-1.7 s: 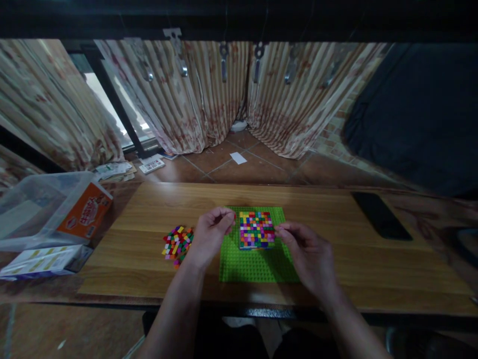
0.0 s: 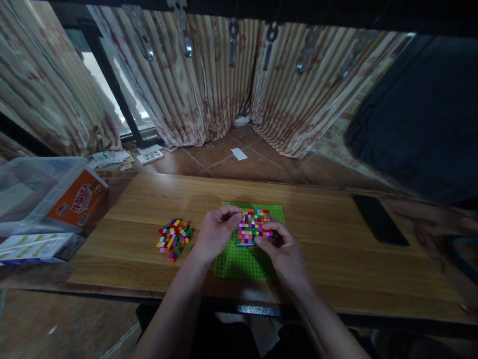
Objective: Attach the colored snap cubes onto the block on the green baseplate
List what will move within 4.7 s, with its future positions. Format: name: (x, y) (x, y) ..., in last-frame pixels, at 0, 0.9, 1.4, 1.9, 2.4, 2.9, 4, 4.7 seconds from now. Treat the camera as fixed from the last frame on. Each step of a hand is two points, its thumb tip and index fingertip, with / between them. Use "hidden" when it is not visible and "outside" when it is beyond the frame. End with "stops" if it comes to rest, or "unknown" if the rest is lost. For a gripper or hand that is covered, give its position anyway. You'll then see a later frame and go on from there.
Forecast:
red snap cube: hidden (259, 227) (259, 230) (277, 223) (266, 234) (261, 236) (262, 235) hidden
purple snap cube: hidden (254, 227) (255, 229) (245, 218) (238, 214) (237, 214) (245, 217) (258, 224)
left hand: (244, 216)/(245, 218) (257, 229)/(258, 229) (258, 232)/(261, 233) (249, 223)/(248, 223) (240, 216)/(239, 216) (240, 216)/(240, 217) (246, 219)/(246, 219) (256, 226)/(260, 223)
right hand: (257, 237)/(262, 230) (260, 233)/(259, 228) (261, 234)/(259, 232) (278, 229)/(271, 221) (269, 239)/(265, 237) (262, 238)/(262, 237) (260, 237)/(265, 237) (261, 231)/(260, 223)

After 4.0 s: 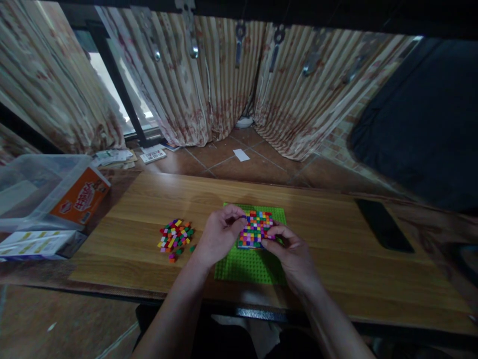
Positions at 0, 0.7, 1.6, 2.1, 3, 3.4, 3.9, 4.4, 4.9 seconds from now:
purple snap cube: (247, 218) (260, 226) (281, 231) (266, 239) (264, 242) hidden hidden hidden hidden
left hand: (249, 221)/(248, 221) (259, 228)/(262, 225) (251, 222)/(254, 219) (241, 215)/(243, 214) (241, 221)/(247, 216) (238, 220)/(243, 218) (193, 201)/(195, 198) (167, 200)/(168, 197) (173, 202)/(173, 199)
right hand: (262, 239)/(267, 239) (264, 233)/(263, 225) (281, 235)/(280, 231) (267, 242)/(266, 241) (265, 242)/(272, 239) (278, 232)/(281, 232) (218, 268)/(209, 271) (191, 256)/(182, 253) (189, 254)/(185, 260)

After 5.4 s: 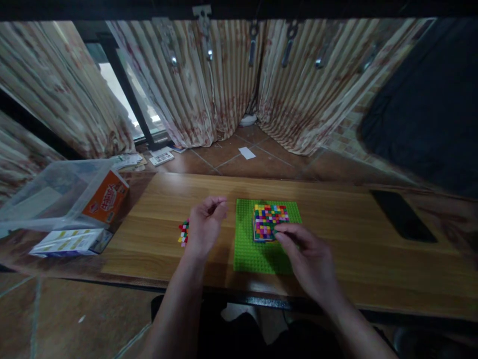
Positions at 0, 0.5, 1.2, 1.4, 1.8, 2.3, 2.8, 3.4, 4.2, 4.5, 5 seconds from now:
green snap cube: (275, 231) (285, 229) (285, 232) (285, 232) (285, 233) hidden hidden hidden hidden hidden hidden
dark green snap cube: hidden hidden hidden hidden hidden hidden hidden (196, 249) (257, 232) (303, 227) (289, 231)
left hand: (229, 204)/(229, 202) (250, 213)/(254, 214) (255, 216)/(260, 218) (256, 216)/(260, 218) (257, 217)/(260, 219) (259, 214)/(260, 217) (246, 207)/(250, 208) (166, 197)/(167, 196) (225, 205)/(224, 206) (251, 213)/(252, 213) (254, 212)/(255, 212)
right hand: (277, 234)/(273, 232) (290, 232)/(288, 232) (286, 232)/(292, 231) (286, 232)/(292, 232) (287, 231)/(293, 235) (285, 226)/(288, 231) (287, 227)/(294, 230) (199, 252)/(192, 252) (264, 235)/(254, 231) (306, 230)/(299, 226) (292, 232)/(290, 232)

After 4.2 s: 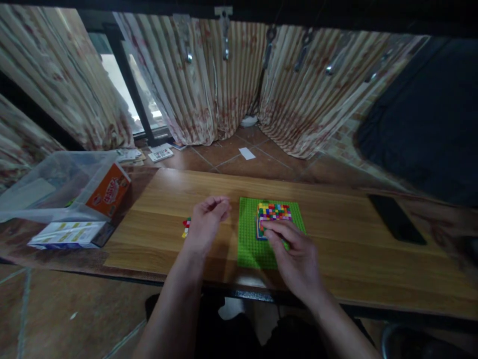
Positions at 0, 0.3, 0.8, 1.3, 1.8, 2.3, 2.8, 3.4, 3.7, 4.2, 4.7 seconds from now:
dark green snap cube: (264, 228) (306, 225) (292, 229) (292, 229) (292, 230) (292, 231) (296, 229) (292, 228) (292, 230) hidden hidden
left hand: (232, 202)/(230, 202) (257, 211)/(257, 211) (259, 210)/(259, 210) (260, 211)/(261, 212) (260, 213)/(262, 213) (261, 214)/(264, 215) (261, 213)/(265, 216) (261, 214)/(265, 216) (261, 214)/(265, 217) (219, 188)/(222, 190) (149, 191)/(150, 192)
right hand: (270, 232)/(260, 227) (309, 229)/(302, 225) (295, 231)/(292, 230) (293, 230)/(294, 230) (291, 231)/(295, 233) (292, 232)/(294, 232) (297, 224)/(296, 236) (292, 224)/(295, 236) (292, 225)/(295, 237) (263, 241)/(261, 246) (194, 256)/(198, 251)

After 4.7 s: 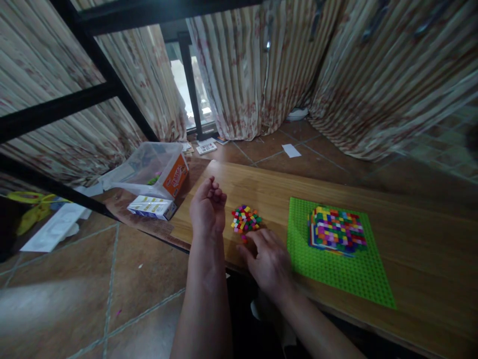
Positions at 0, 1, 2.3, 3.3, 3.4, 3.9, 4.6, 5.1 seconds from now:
orange-red snap cube: (244, 240) (247, 237) (360, 243) (342, 242) (342, 241) (343, 239) (346, 241) hidden
left hand: (212, 178)/(213, 179) (228, 180)/(227, 179) (325, 217)/(329, 217) (334, 237)/(324, 210) (334, 238)/(325, 208) (333, 239)/(325, 208) (337, 238)/(324, 208) (309, 215)/(308, 209)
right hand: (242, 245)/(245, 240) (250, 237)/(251, 241) (365, 247)/(354, 237) (347, 244)/(342, 229) (348, 245)/(342, 230) (347, 245)/(344, 238) (355, 242)/(347, 242) (346, 232)/(355, 217)

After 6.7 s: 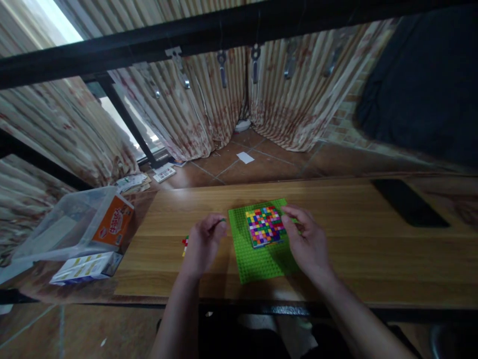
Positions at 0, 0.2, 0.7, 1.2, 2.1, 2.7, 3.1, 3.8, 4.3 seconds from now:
teal-green snap cube: hidden (238, 223) (266, 236) (281, 224) (273, 238) (273, 238) (271, 237) (274, 237) hidden
left hand: (224, 223)/(227, 224) (238, 224)/(241, 221) (269, 235)/(267, 242) (264, 226)/(264, 243) (265, 233)/(254, 210) (264, 233)/(254, 210) (264, 232)/(251, 209) (271, 234)/(252, 208) (262, 226)/(248, 207)
right hand: (286, 217)/(280, 212) (286, 219)/(279, 214) (270, 239)/(257, 227) (281, 227)/(278, 225) (276, 241)/(270, 239) (277, 240)/(271, 240) (276, 238)/(272, 239) (276, 238)/(275, 239) (276, 241)/(278, 213)

